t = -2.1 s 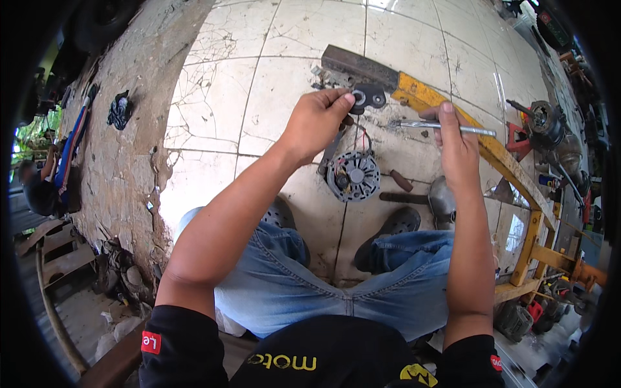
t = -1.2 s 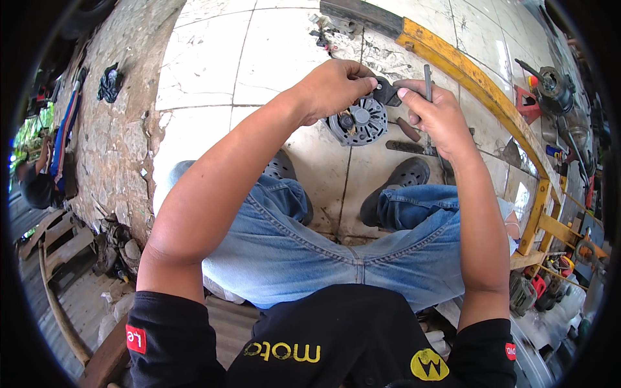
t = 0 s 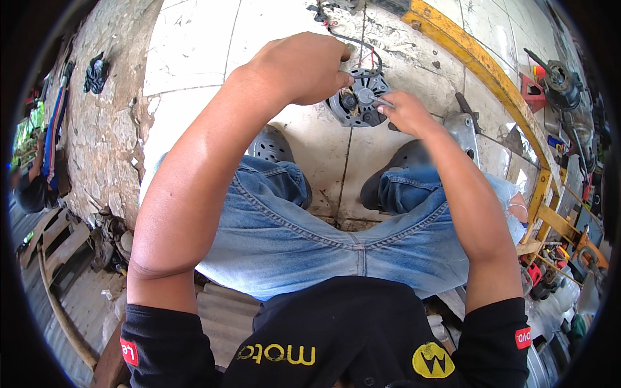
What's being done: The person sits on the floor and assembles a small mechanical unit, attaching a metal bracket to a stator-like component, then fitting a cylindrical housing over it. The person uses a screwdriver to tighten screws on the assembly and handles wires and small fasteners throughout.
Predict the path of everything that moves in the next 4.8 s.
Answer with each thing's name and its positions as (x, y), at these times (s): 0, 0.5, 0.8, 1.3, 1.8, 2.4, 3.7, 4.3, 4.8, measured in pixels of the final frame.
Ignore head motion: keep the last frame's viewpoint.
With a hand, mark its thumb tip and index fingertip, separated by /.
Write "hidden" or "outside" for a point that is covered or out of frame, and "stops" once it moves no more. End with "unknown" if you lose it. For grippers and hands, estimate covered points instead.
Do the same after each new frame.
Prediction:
slim steel rod tool: (384, 102) (380, 109) (379, 108) (381, 108) (370, 116) (368, 119) (363, 127) (416, 93) (399, 114)
left hand: (343, 74)/(339, 55) (350, 73)/(342, 53) (351, 71)/(345, 51) (349, 69)/(343, 50) (348, 61)/(341, 40) (338, 38)/(324, 24) outside outside outside
right hand: (380, 108)/(379, 105) (385, 116)/(375, 107) (386, 119)/(378, 107) (388, 115)/(382, 106) (382, 131)/(374, 110) (375, 129)/(374, 109) (367, 131)/(367, 111) (414, 101)/(414, 92) (396, 109)/(398, 105)

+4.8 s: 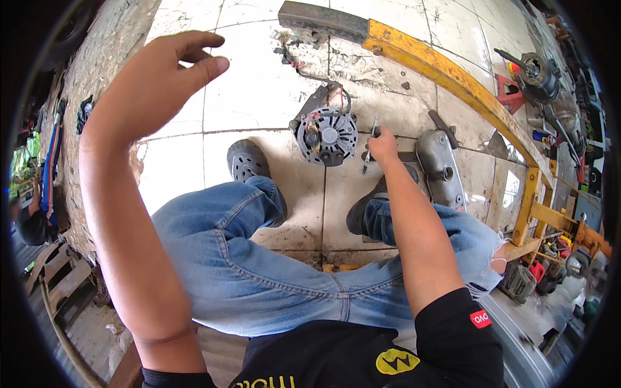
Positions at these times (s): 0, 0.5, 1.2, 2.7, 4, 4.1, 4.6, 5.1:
small dark bolt: hidden hidden (373, 95) hidden hidden hidden hidden (360, 137)
left hand: (220, 63)/(213, 42) (244, 107)/(238, 93) (276, 97)/(271, 79) (306, 118)/(290, 116) (293, 117)/(279, 111) (300, 116)/(286, 110) (299, 125)/(289, 121) (312, 127)/(294, 118)
right hand: (370, 138)/(373, 133) (383, 85)/(382, 77) (360, 92)/(360, 86) (337, 160)/(336, 152) (331, 159)/(328, 152) (335, 160)/(332, 152) (333, 157)/(328, 150) (356, 141)/(356, 132)

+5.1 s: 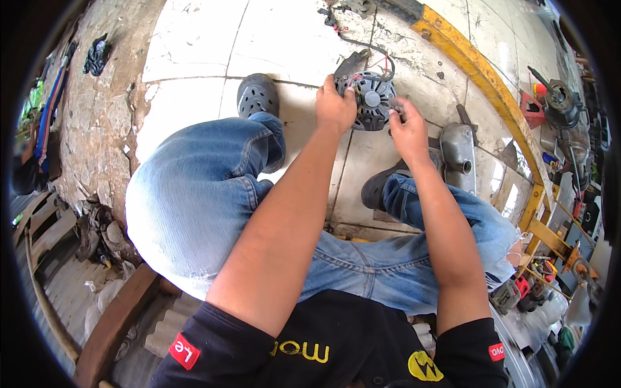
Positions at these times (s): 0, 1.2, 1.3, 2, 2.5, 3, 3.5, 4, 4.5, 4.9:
small dark bolt: (396, 110) (381, 126) (383, 127) (381, 127) hidden hidden hidden hidden hidden hidden
left hand: (348, 89)/(329, 78) (353, 92)/(335, 83) (353, 92)/(335, 84) (351, 93)/(335, 85) (349, 97)/(331, 90) (344, 99)/(327, 95) (346, 99)/(324, 91) (326, 89)/(319, 84) (338, 95)/(328, 88) (335, 101)/(324, 92)
right hand: (391, 112)/(392, 104) (381, 129)/(382, 121) (380, 129)/(382, 120) (377, 127)/(382, 126) (377, 128)/(383, 126) (375, 127)/(380, 125) (430, 103)/(423, 102) (417, 74)/(411, 77) (385, 44)/(387, 37) (382, 37)/(386, 36)

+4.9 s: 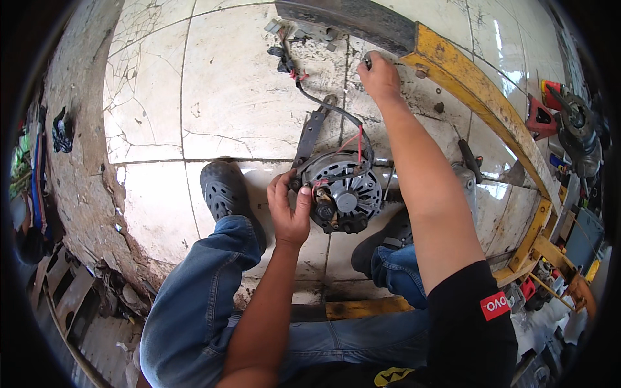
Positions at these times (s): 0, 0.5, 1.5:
small dark bolt: (368, 62) (442, 126) (397, 220)
left hand: (306, 189)/(293, 172) (288, 180)/(286, 169) (305, 173)/(307, 165)
right hand: (363, 63)/(368, 59) (449, 120)/(444, 117) (382, 222)/(385, 211)

